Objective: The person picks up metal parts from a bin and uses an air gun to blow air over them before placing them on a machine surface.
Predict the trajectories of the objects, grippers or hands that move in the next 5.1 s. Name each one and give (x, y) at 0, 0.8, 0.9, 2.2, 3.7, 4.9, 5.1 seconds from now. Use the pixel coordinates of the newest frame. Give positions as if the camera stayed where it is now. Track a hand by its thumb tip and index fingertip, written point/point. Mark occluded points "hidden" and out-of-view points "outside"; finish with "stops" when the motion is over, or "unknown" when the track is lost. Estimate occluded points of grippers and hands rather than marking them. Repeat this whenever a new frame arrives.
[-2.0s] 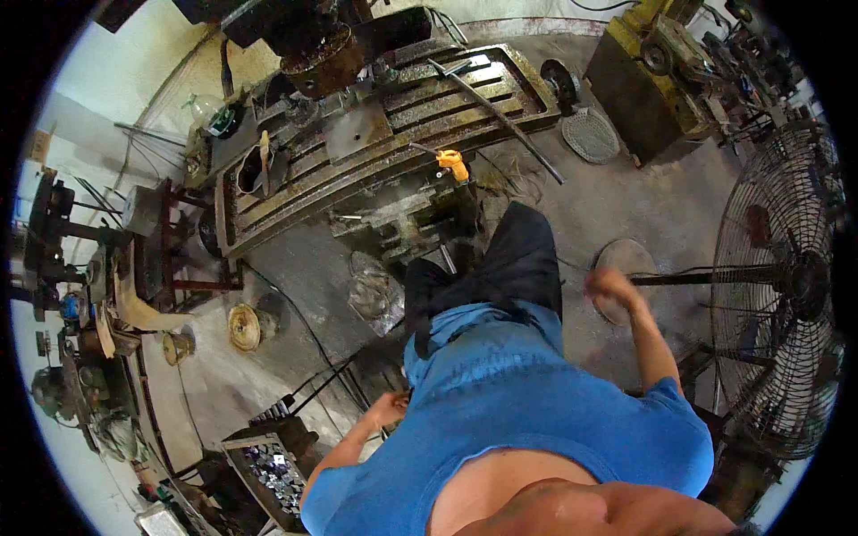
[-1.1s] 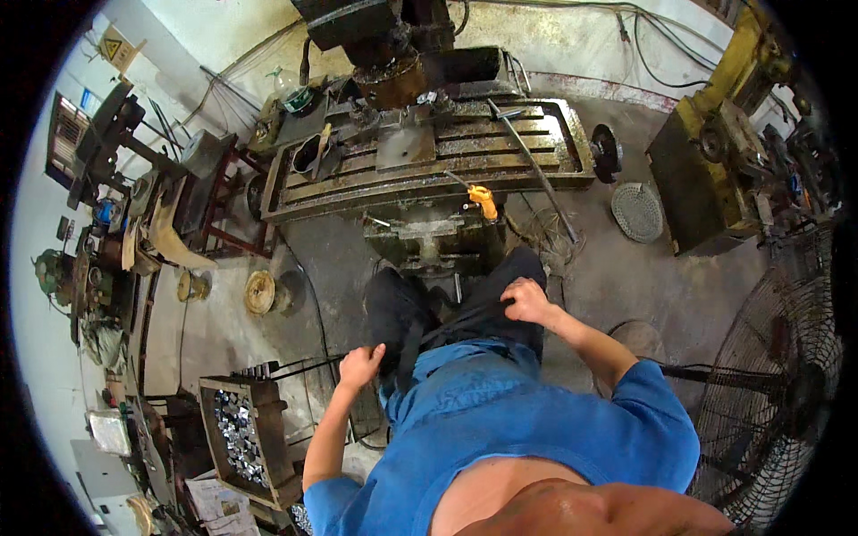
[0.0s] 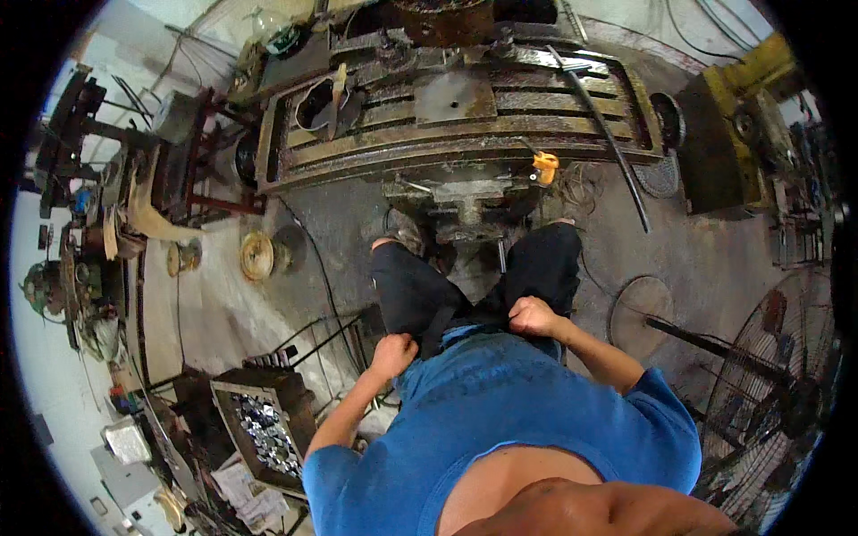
yellow air gun: (544, 165) (556, 166) (560, 166) (510, 273) (544, 174) stops
left hand: (415, 350)/(407, 353) (382, 333)/(383, 328) (384, 331)/(384, 326) (410, 236)/(420, 224) (266, 409)/(267, 407) (271, 376)/(275, 388) (282, 378)/(284, 389)
right hand: (518, 329)/(519, 325) (544, 186)/(541, 177) (546, 185)/(543, 169) (549, 282)/(550, 267) outside (421, 382)/(407, 370) (409, 364)/(403, 352)

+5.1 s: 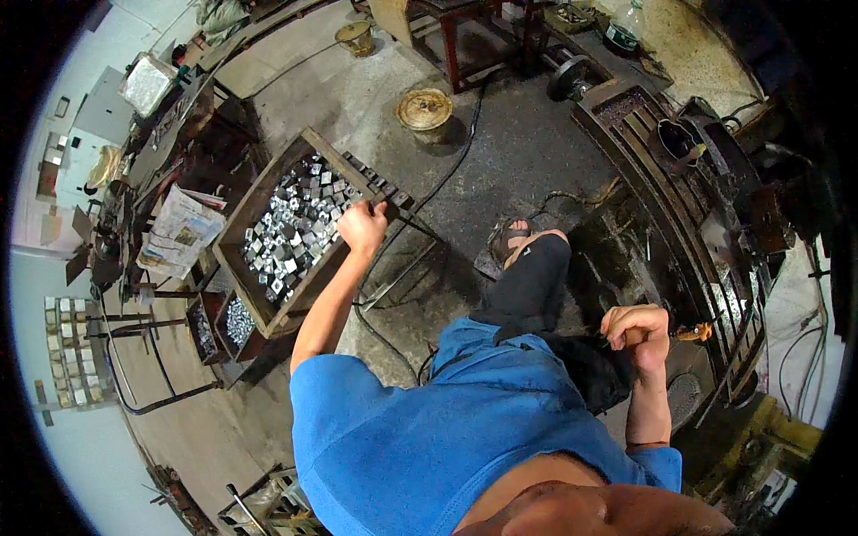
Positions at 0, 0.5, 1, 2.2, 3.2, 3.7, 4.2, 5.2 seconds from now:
wooden bin of metal parts: (295, 228) (298, 225) (304, 207) stops
small square metal part: hidden hidden hidden hidden (328, 206) (482, 183) (697, 231) (714, 240)
left hand: (382, 203)/(368, 211) (385, 195)/(372, 202) (354, 190)/(347, 190) (322, 222)/(319, 215) (326, 214)/(322, 206) (481, 193)/(484, 173) (694, 242)/(694, 227) (706, 241)/(713, 233)
right hand: (634, 352)/(614, 336) (601, 317)/(590, 308) (610, 329)/(593, 313) (630, 353)/(618, 336) (625, 349)/(612, 333) (612, 346)/(607, 331) (639, 402)/(642, 389) (668, 332)/(669, 328)

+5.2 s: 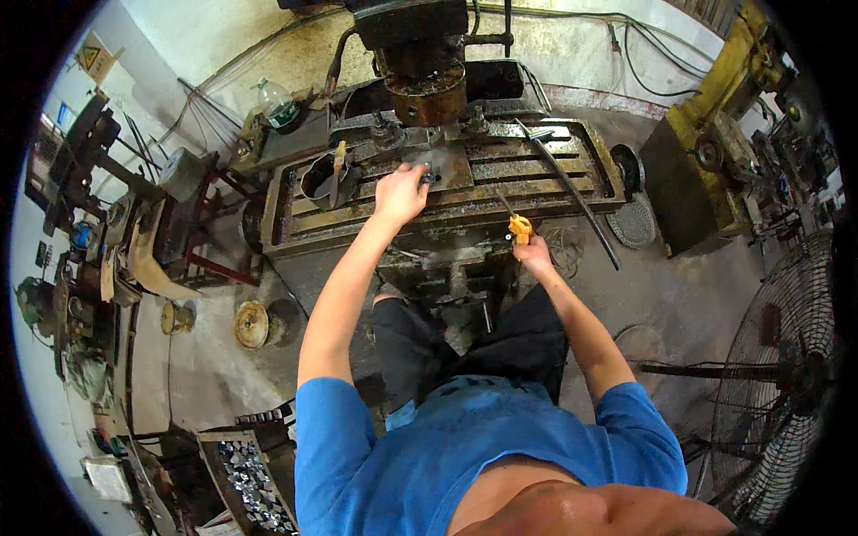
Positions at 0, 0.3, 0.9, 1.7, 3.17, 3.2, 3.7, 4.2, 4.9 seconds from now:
yellow air gun: (519, 228) (523, 227) (476, 152) (488, 193) (517, 227) stops
small square metal part: (428, 174) (426, 174) (426, 171) (424, 173) (434, 141) (439, 139) (432, 146) (428, 147) hidden
long machine feed lever: hidden hidden hidden hidden outside hidden (698, 28) (659, 65) (656, 59)
left hand: (423, 185)/(422, 172) (423, 182)/(421, 171) (425, 181)/(423, 170) (422, 176)/(421, 166) (435, 152)/(426, 140) (434, 153)/(425, 140) (436, 154)/(419, 157) (434, 155)/(416, 159) (353, 173)/(333, 156)
right hand: (515, 247)/(514, 243) (520, 251)/(507, 222) (495, 172)/(506, 166) (515, 203)/(520, 197) (720, 14)/outside (720, 14)/outside unknown

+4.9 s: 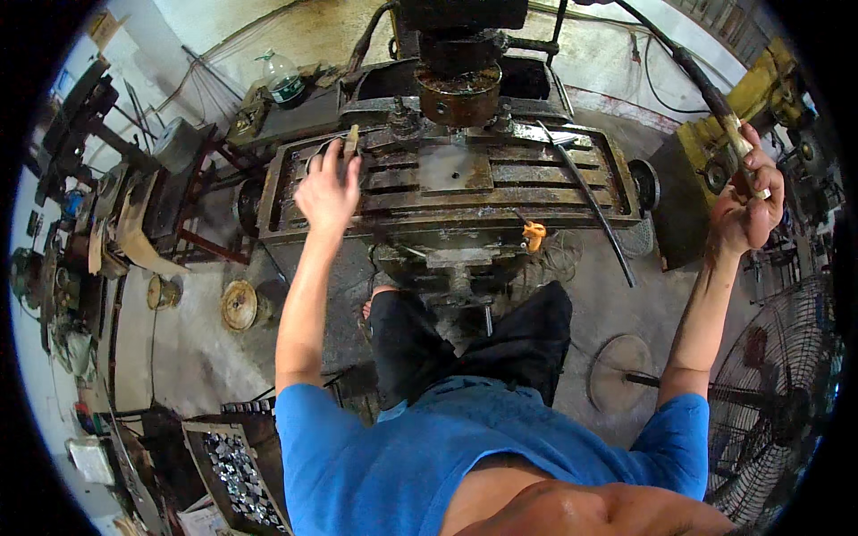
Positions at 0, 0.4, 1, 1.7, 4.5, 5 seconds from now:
wooden-handled brush: (350, 145) (338, 156) (421, 138) (441, 153) (393, 142) (341, 150)
long machine feed lever: (711, 96) (712, 94) (718, 107) (703, 116) hidden hidden
left hand: (367, 161)/(346, 140) (334, 177)/(327, 168) (420, 145)/(419, 143) (420, 166)/(416, 163) (366, 170)/(362, 163) (348, 184)/(334, 166)
right hand: (758, 198)/(752, 183) (756, 184)/(754, 175) (755, 187)/(749, 178) (731, 199)/(728, 196) unknown

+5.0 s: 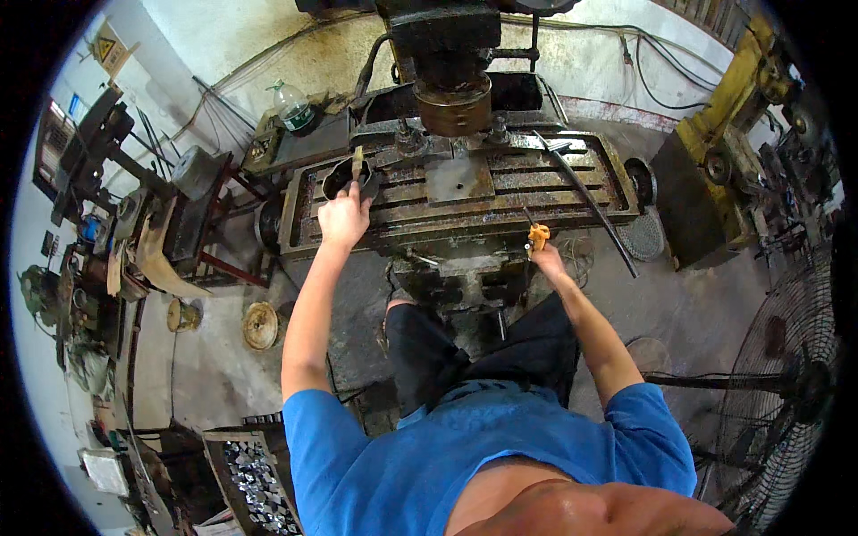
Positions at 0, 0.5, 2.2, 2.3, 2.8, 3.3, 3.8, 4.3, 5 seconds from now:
yellow air gun: (538, 236) (527, 256) (556, 233) (556, 234) (537, 238) stops
small square metal part: hidden hidden (254, 348) (232, 403) (263, 451) (263, 440) hidden hidden hidden
small square metal part: hidden hidden hidden hidden hidden hidden hidden (260, 450) (231, 394)
left hand: (364, 199)/(351, 184) (348, 229)/(337, 220) (264, 344)/(260, 345) (240, 397)/(237, 398) (268, 452)/(260, 449) (269, 438)/(263, 437) (272, 440)/(265, 436) (261, 451)/(260, 449) (226, 400)/(226, 390)
right hand: (531, 254)/(531, 252) (546, 268)/(533, 233) (547, 248)/(554, 244) (555, 249)/(562, 246) (567, 260)/(565, 252) (561, 265)/(559, 256) (549, 269)/(546, 262) (553, 275)/(550, 268) (550, 286)/(542, 278)

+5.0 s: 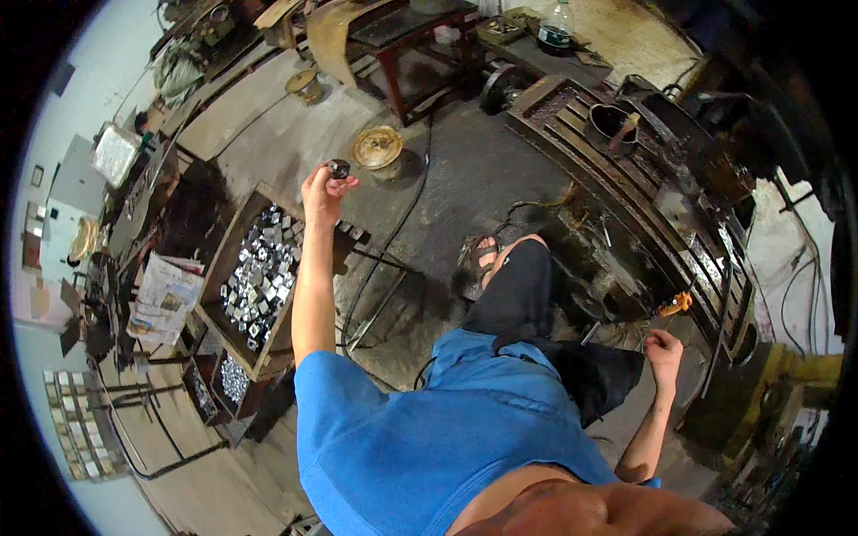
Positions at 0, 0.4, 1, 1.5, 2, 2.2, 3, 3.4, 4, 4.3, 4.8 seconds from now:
small square metal part: (338, 169) (433, 138) (515, 167) (661, 200) (673, 205) (673, 202) (682, 190) (679, 189) (680, 191) (680, 188) hidden
left hand: (328, 169)/(334, 162) (421, 124)/(433, 129) (522, 160)/(520, 162) (664, 204)/(663, 200) (664, 208)/(671, 199) (669, 204)/(673, 198) (676, 194)/(679, 179) (678, 196)/(675, 180) (679, 198)/(669, 184) (673, 193)/(672, 179) (548, 166)/(542, 161)
right hand: (654, 342)/(653, 332) (655, 350)/(654, 338) (656, 366)/(657, 356) (656, 378)/(658, 366) (649, 392)/(654, 380) (650, 389)/(656, 377) unknown

